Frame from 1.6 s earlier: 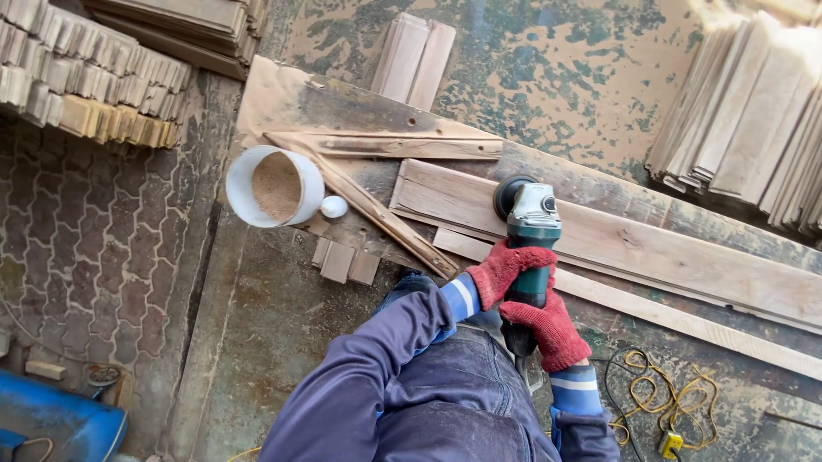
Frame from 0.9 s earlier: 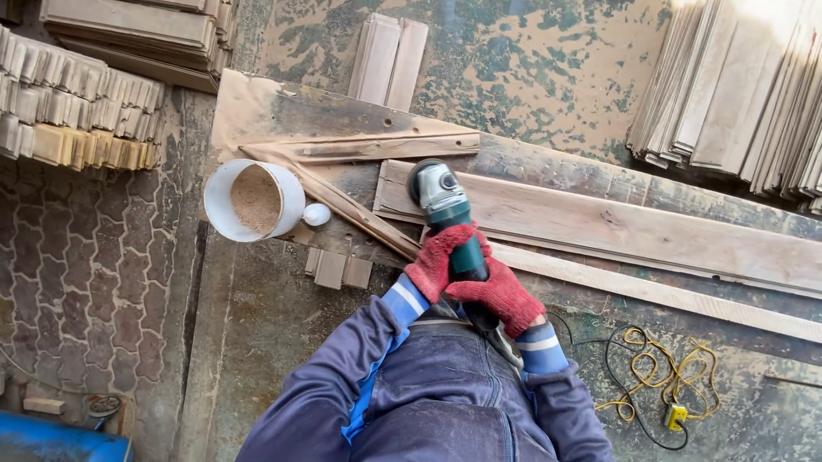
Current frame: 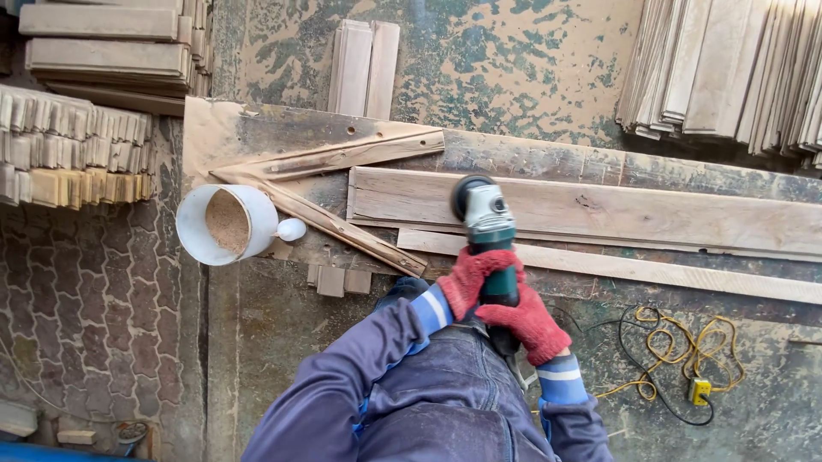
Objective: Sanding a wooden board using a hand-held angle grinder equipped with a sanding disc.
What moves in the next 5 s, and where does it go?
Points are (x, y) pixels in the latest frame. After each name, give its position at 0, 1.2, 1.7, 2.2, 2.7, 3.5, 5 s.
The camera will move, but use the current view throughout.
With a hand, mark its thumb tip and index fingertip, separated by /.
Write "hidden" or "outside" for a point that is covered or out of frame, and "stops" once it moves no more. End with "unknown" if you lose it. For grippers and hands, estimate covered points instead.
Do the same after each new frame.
teal angle grinder with sanding disc: (492, 249) (579, 240) (601, 235) (594, 234) (612, 234) (642, 231) (622, 244)
left hand: (520, 255)/(515, 249) (613, 244)/(597, 238) (629, 244)/(611, 239) (627, 241)/(604, 233) (636, 242)/(618, 236) (670, 240)/(649, 236) (652, 255)/(631, 252)
right hand: (475, 314)/(488, 296) (563, 299)/(569, 285) (568, 291)/(575, 283) (566, 288)/(573, 280) (577, 289)/(584, 281) (605, 279)/(610, 270) (587, 301)/(594, 291)

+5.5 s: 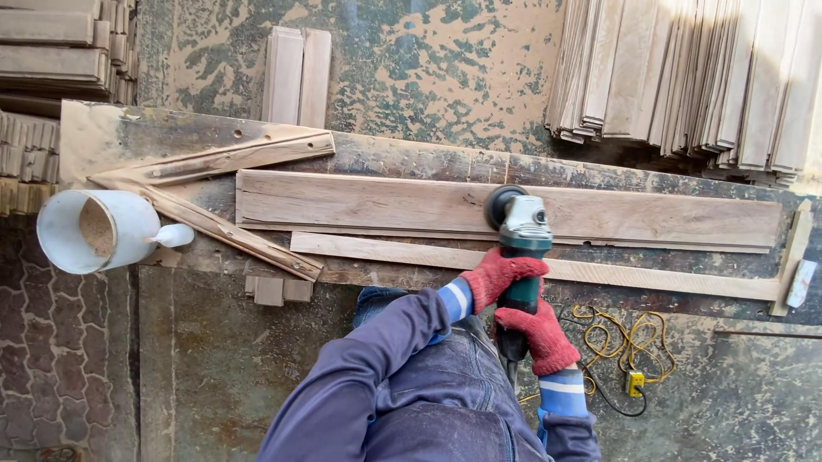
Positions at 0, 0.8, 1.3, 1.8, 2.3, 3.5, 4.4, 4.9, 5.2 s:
teal angle grinder with sanding disc: (521, 257) (525, 251) (498, 254) (537, 250) (416, 245) (487, 237) (440, 242) (377, 247) (458, 234)
left hand: (555, 271)/(540, 260) (555, 260)/(539, 254) (528, 265)/(514, 255) (560, 261)/(547, 254) (456, 237)/(444, 236) (511, 242)/(499, 235) (462, 250)/(455, 240) (413, 237)/(402, 233) (482, 238)/(473, 231)
right hand: (492, 316)/(503, 305) (498, 310)/(508, 298) (481, 319)/(491, 303) (502, 304)/(511, 294) (412, 306)/(426, 285) (466, 301)/(476, 287) (419, 309)/(434, 294) (372, 309)/(390, 286) (441, 300)/(455, 286)

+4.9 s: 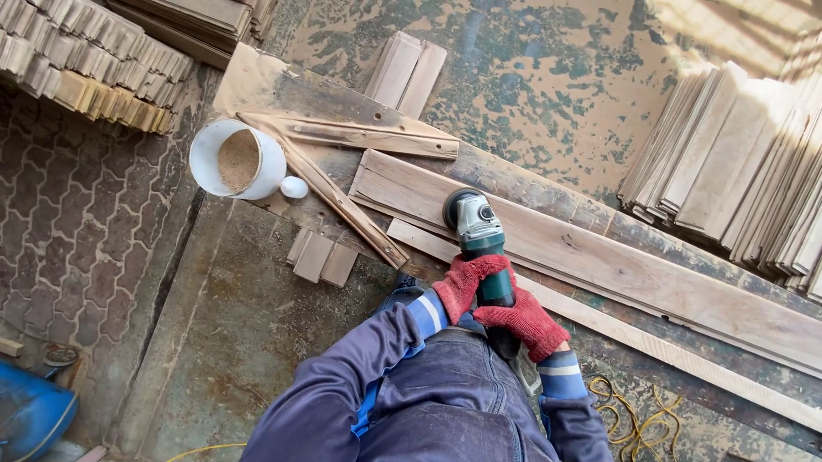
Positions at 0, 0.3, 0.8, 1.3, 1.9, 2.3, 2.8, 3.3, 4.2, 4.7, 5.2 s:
teal angle grinder with sanding disc: (484, 258) (558, 270) (617, 299) (519, 264) (493, 270) (555, 299) (474, 267) (515, 267) (590, 292) (467, 246) (470, 244)
left hand: (527, 259)/(504, 253) (586, 281)/(568, 272) (648, 315)/(626, 303) (542, 271)/(530, 264) (526, 284)/(516, 272) (573, 314)/(560, 304) (500, 275)/(494, 268) (537, 269)/(527, 263) (613, 307)/(605, 302) (490, 257)/(484, 251) (498, 254)/(489, 249)
right hand: (470, 313)/(483, 298) (528, 326)/(537, 318) (576, 342)/(581, 336) (485, 313)/(499, 305) (463, 319)/(477, 309) (511, 342)/(519, 338) (453, 320)/(466, 306) (498, 309)/(507, 302) (557, 341)/(553, 335) (429, 296)/(445, 292) (439, 287)/(453, 285)

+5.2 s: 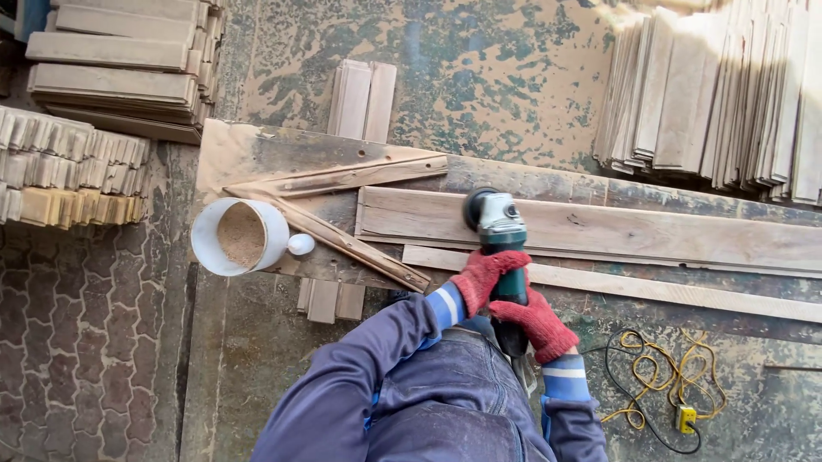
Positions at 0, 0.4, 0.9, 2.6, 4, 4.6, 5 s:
teal angle grinder with sanding disc: (503, 257) (621, 340) outside outside hidden outside (775, 456)
long wide wooden board: (604, 235) (604, 235) (618, 259) outside (668, 247) (639, 248) (652, 245)
left hand: (534, 261)/(521, 256) (643, 376)/(633, 345) (577, 277)/(604, 210) outside (685, 295)/(685, 280) (609, 242)/(596, 213) (422, 228)/(404, 201)
right hand: (487, 307)/(497, 300) (570, 369)/(578, 350) outside outside outside outside outside/(736, 431)

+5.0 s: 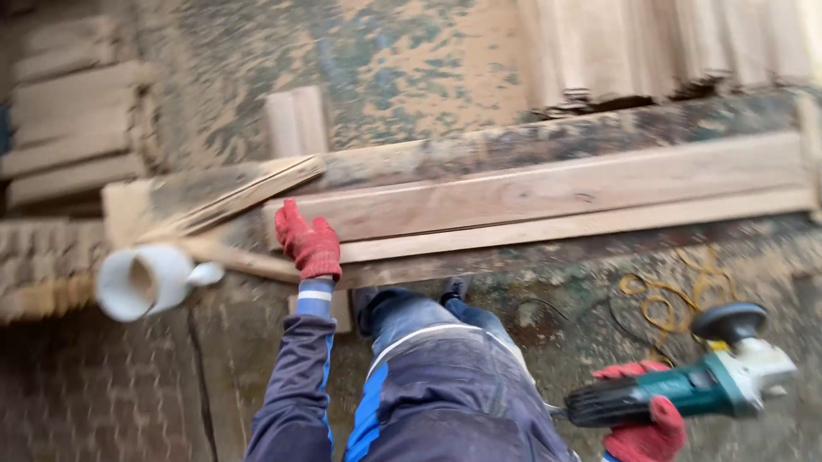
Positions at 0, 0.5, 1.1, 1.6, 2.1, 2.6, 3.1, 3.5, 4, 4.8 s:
teal angle grinder with sanding disc: (687, 389) (522, 380) (404, 314) (353, 274) (373, 259) (359, 261) (331, 256) (355, 252) (352, 261) (465, 257)
long wide wooden board: (539, 191) (485, 212) (436, 229) stops
left hand: (323, 219)/(296, 198) (319, 234)/(307, 232) (332, 277)/(336, 245) (371, 282)/(376, 263) (395, 277)/(397, 250) (370, 270)/(373, 252) (351, 256)/(359, 245) (376, 259)/(379, 244) (377, 263)/(379, 250) (490, 267)/(484, 248)
right hand: (657, 408)/(651, 369) (502, 396)/(503, 357) (386, 346)/(394, 317) (331, 345)/(353, 326) (346, 320)/(369, 307) (340, 321)/(363, 307) (311, 322)/(336, 305) (331, 318)/(356, 305) (329, 319)/(354, 303) (430, 317)/(453, 303)

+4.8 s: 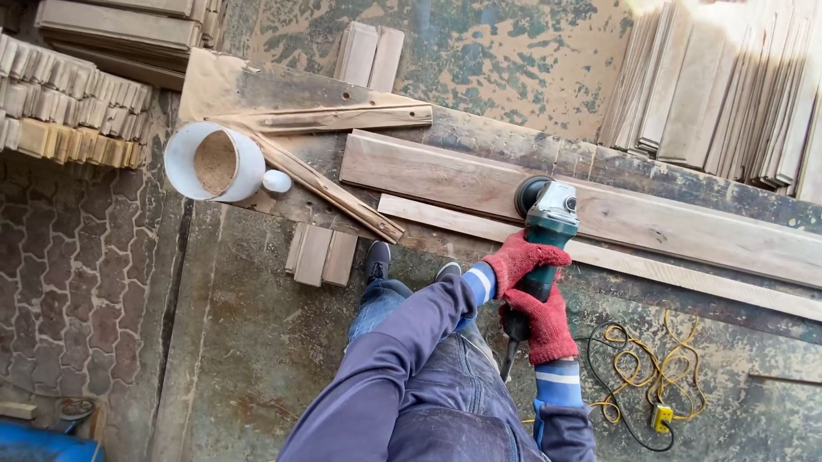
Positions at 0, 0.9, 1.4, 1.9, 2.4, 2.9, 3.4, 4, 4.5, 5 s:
teal angle grinder with sanding disc: (542, 246) (437, 225) (468, 220) (458, 220) (487, 222) (393, 207) (437, 207) (553, 241) (440, 221) (364, 225)
left hand: (566, 261)/(551, 243) (434, 218)/(454, 226) (491, 229)/(480, 216) (478, 222)/(468, 215) (510, 226)/(497, 217) (383, 201)/(412, 205) (459, 209)/(451, 202) (579, 246)/(563, 232) (445, 211)/(462, 216) (385, 217)/(386, 214)
right hand: (499, 294)/(519, 286) (416, 287)/(434, 273) (426, 281)/(449, 269) (434, 279)/(454, 269) (448, 280)/(470, 268) (378, 271)/(396, 254) (412, 271)/(433, 256) (500, 287)/(516, 276) (408, 292)/(427, 271) (350, 295)/(370, 273)

